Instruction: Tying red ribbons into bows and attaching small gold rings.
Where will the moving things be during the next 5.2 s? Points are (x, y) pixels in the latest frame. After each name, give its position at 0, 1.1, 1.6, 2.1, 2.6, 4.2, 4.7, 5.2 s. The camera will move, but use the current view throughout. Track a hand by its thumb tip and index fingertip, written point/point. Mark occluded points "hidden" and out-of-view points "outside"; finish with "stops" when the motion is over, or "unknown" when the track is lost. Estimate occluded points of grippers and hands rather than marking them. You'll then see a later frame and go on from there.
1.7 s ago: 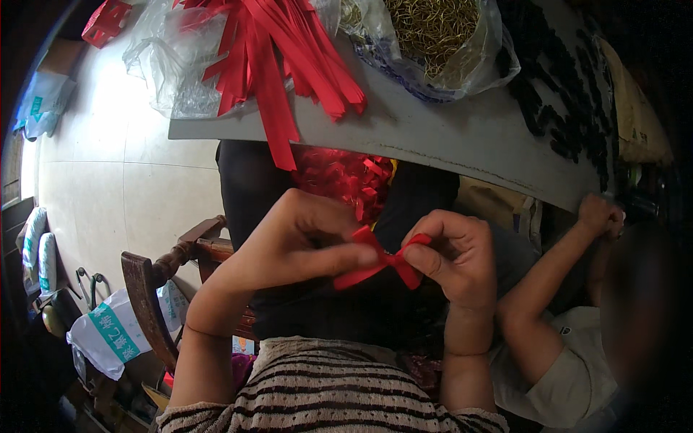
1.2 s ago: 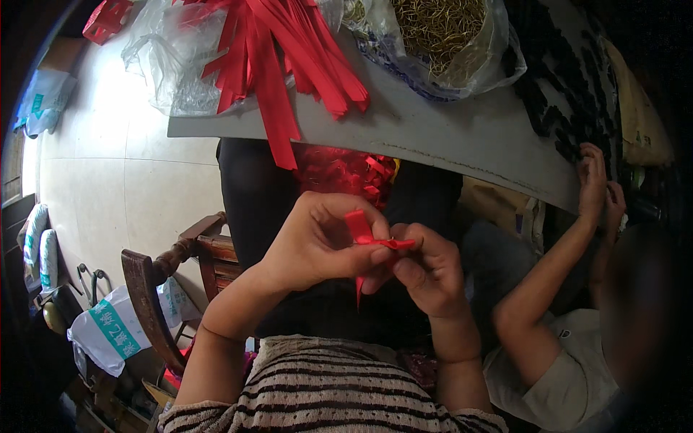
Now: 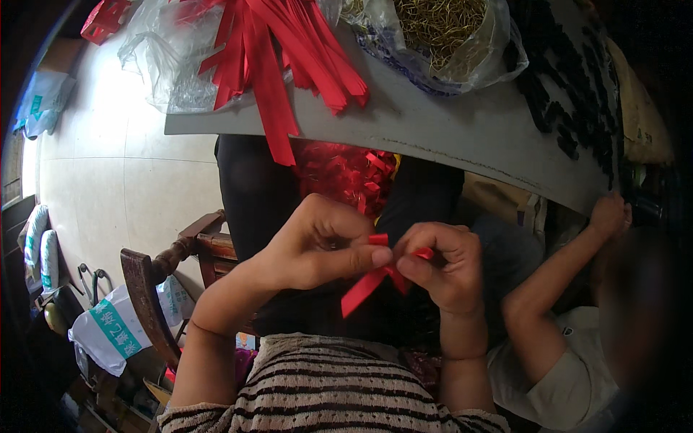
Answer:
red ribbon bow: (390, 263) (382, 234) hidden hidden hidden hidden hidden hidden
red ribbon: hidden hidden (302, 108) (325, 141) (381, 204) (398, 215) (407, 251) (393, 276)
left hand: (388, 258)/(345, 269) (369, 243)/(361, 229) (355, 220)/(352, 212) (343, 179)/(341, 217) (369, 212)/(378, 205) (378, 235)/(396, 187) (379, 234)/(386, 199) (390, 280)/(394, 270)
right hand: (400, 261)/(407, 264) (385, 234)/(395, 216) (314, 128)/(314, 118) (361, 195)/(376, 200) (376, 253)/(384, 240) (390, 230)/(405, 196) (403, 253)/(403, 243) (401, 277)/(401, 264)

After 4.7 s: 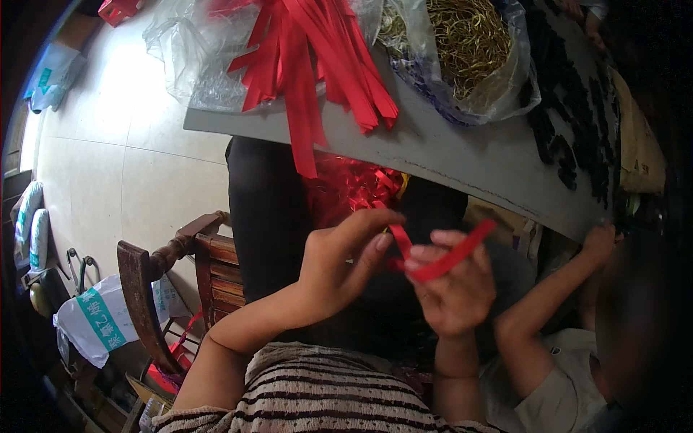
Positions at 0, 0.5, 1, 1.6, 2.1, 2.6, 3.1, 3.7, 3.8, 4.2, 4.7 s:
red ribbon: (417, 268) (400, 291) (395, 316) (393, 315) (384, 296) (360, 287) (348, 266) (369, 269) (369, 265) (373, 302) (379, 256)
small gold ring: hidden hidden hidden hidden hidden hidden hidden (508, 54) (498, 92) (401, 273) (394, 235)
left hand: (392, 251)/(401, 218) (396, 294)/(401, 285) (391, 326)/(396, 321) (379, 319)/(393, 308) (373, 295)/(382, 286) (367, 287)/(368, 281) (362, 271)/(363, 266) (374, 272)/(375, 265) (374, 265)/(379, 257) (379, 289)/(402, 282) (384, 263)/(386, 249)
right hand: (412, 269)/(414, 260) (406, 292)/(409, 280) (409, 314)/(408, 306) (397, 306)/(399, 295) (404, 290)/(406, 283) (472, 91)/(475, 85) (435, 65)/(440, 62) (521, 56)/(510, 61) (512, 94)/(500, 102) (415, 257)/(410, 262) (412, 252)/(416, 241)

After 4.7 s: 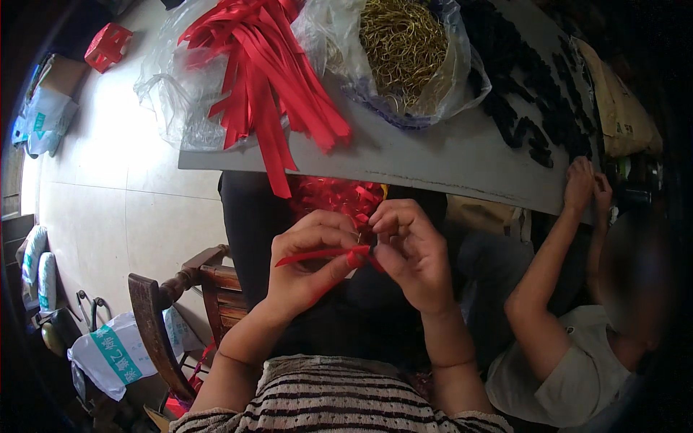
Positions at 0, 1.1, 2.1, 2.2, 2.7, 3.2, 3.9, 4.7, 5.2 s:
red ribbon: (353, 254) (348, 238) (354, 281) (354, 282) (350, 274) (358, 272) (377, 266) (378, 266) (378, 252)
small gold ring: (362, 234) (369, 246) (369, 273) (367, 272) (370, 259) (385, 258) (380, 248) hidden hidden
left hand: (359, 261)/(358, 248) (345, 237)/(350, 226) (359, 282)/(359, 268) (356, 287)/(359, 268) (357, 271)/(351, 258) (347, 274)/(345, 259) (357, 251)/(370, 252) (360, 265)/(361, 257) (367, 263)/(367, 255)
right hand: (380, 246)/(383, 236) (384, 245)/(384, 238) (370, 281)/(374, 276) (367, 280)/(375, 274) (364, 283)/(371, 281) (384, 276)/(391, 268) (414, 258)/(386, 240) (389, 256)/(394, 253) (385, 250)/(393, 245)

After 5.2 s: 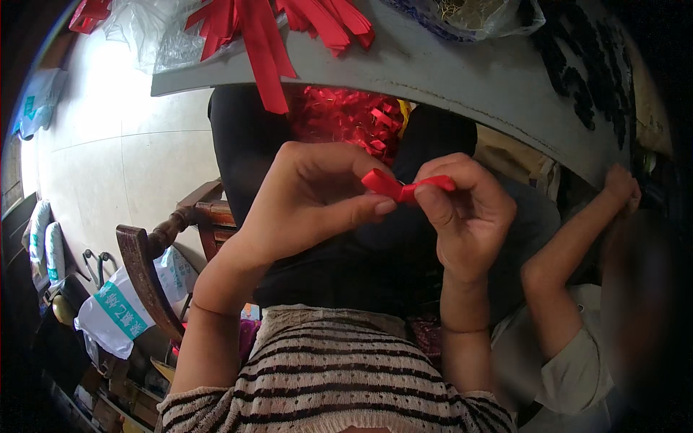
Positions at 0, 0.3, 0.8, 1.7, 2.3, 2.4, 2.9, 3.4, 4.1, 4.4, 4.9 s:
red ribbon: (405, 193) (405, 197) (402, 223) (406, 216) (396, 187) (401, 195) (412, 202) (404, 227) hidden hidden hidden
red ribbon: hidden hidden hidden hidden hidden hidden hidden hidden (278, 44) (279, 40) (320, 123)
left hand: (390, 206)/(390, 195) (388, 201)/(384, 191) (382, 226)/(367, 235) (381, 208)/(380, 204) (398, 207)/(396, 188) (401, 206)/(400, 188) (410, 206)/(403, 188) (391, 216)/(383, 228) (352, 182)/(346, 170) (339, 182)/(334, 175) (331, 110)/(355, 106)
right hand: (415, 191)/(425, 184) (416, 190)/(420, 197) (418, 223)/(426, 218) (418, 215)/(429, 209) (387, 233)/(381, 199) (403, 213)/(405, 193) (421, 211)/(434, 198) (412, 221)/(425, 214) (311, 109)/(310, 83) (314, 90)/(309, 68) (345, 274)/(349, 265)

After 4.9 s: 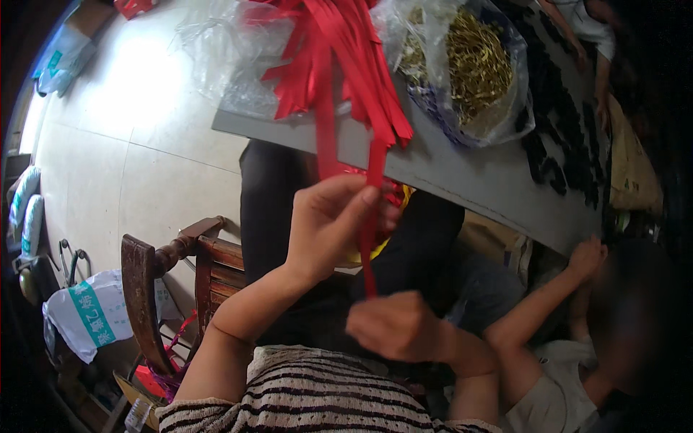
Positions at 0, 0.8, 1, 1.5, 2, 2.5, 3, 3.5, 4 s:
red ribbon: (371, 206) (422, 252) (430, 249) (411, 238) (414, 266) (401, 272) (389, 286) (400, 288) (392, 281)
left hand: (375, 196)/(389, 194) (399, 259)/(413, 255) (397, 271)/(416, 245) (388, 263)/(413, 225) (395, 277)/(408, 242) (382, 273)/(387, 262) (373, 255)/(372, 254) (393, 285)/(401, 269) (382, 274)/(389, 266)
right hand: (360, 319)/(365, 312) (452, 220)/(460, 216) (480, 202)/(490, 198) (401, 266)/(400, 245) (410, 274)/(416, 265) (401, 279)/(406, 270) (406, 303)/(409, 296) (404, 277)/(406, 268) (452, 122)/(453, 115)

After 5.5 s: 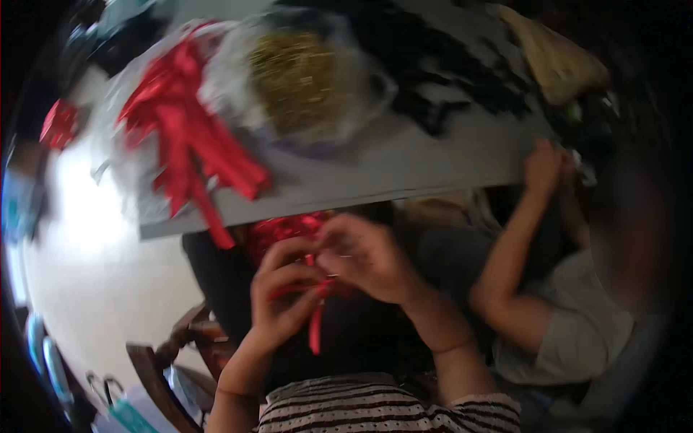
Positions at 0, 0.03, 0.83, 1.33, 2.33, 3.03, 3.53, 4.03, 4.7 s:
red ribbon: (322, 287) (316, 286) (336, 288) (299, 264) (320, 275) (330, 292) (333, 295) (342, 276) (331, 277)
small gold ring: hidden hidden (341, 260) (338, 274) (334, 270) (336, 283) (343, 288) (347, 268) (334, 273)
left hand: (333, 293)/(330, 280) (324, 293)/(320, 281) (343, 293)/(340, 280) (300, 267)/(302, 262) (320, 280)/(321, 273) (324, 294)/(326, 282) (337, 301)/(337, 284) (321, 290)/(319, 277) (334, 285)/(330, 274)
right hand: (330, 255)/(330, 238) (326, 255)/(325, 237) (350, 258)/(347, 251) (347, 279)/(345, 272) (339, 276)/(339, 270) (352, 297)/(349, 286) (340, 299)/(348, 290) (355, 278)/(359, 271) (337, 282)/(350, 268)

